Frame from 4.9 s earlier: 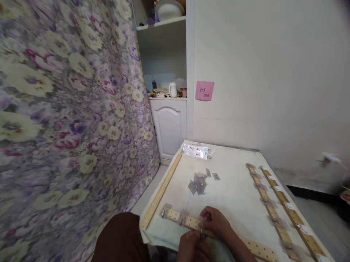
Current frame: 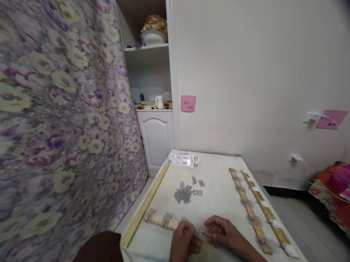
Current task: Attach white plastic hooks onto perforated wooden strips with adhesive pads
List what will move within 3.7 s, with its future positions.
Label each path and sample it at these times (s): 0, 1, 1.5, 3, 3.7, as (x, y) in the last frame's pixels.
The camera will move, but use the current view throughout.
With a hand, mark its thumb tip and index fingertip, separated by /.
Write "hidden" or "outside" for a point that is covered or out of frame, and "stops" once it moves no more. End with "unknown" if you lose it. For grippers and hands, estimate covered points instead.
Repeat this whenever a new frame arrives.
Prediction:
right hand: (211, 238)/(207, 228) (208, 230)/(210, 232) (207, 226)/(206, 228) (206, 232)/(205, 227) (205, 231)/(205, 227)

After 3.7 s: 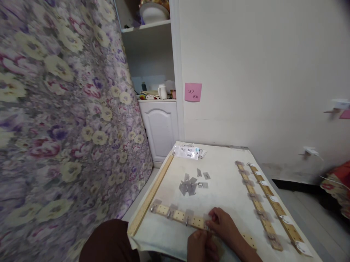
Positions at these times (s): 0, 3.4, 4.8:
clear adhesive hook: (203, 185) (229, 235) (233, 235)
right hand: (210, 223)/(210, 219) (231, 228)/(233, 238) (235, 229)/(229, 229)

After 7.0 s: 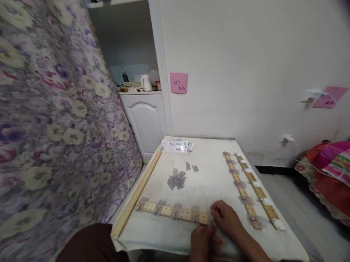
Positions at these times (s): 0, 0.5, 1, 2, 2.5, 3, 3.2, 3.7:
right hand: (215, 211)/(213, 212) (216, 213)/(213, 210) (216, 218)/(213, 211) stops

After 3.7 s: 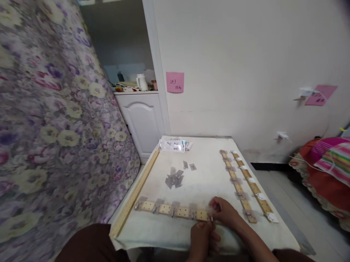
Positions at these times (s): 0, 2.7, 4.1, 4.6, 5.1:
clear adhesive hook: (192, 167) (221, 196) (224, 212) (232, 221) (232, 218)
left hand: (212, 222)/(214, 228) (210, 201)/(213, 206) (221, 216)/(220, 220) (235, 226)/(236, 233) (235, 225)/(235, 232)
right hand: (213, 216)/(211, 208) (224, 198)/(224, 202) (225, 204)/(223, 203) (235, 212)/(230, 212) (234, 211)/(229, 210)

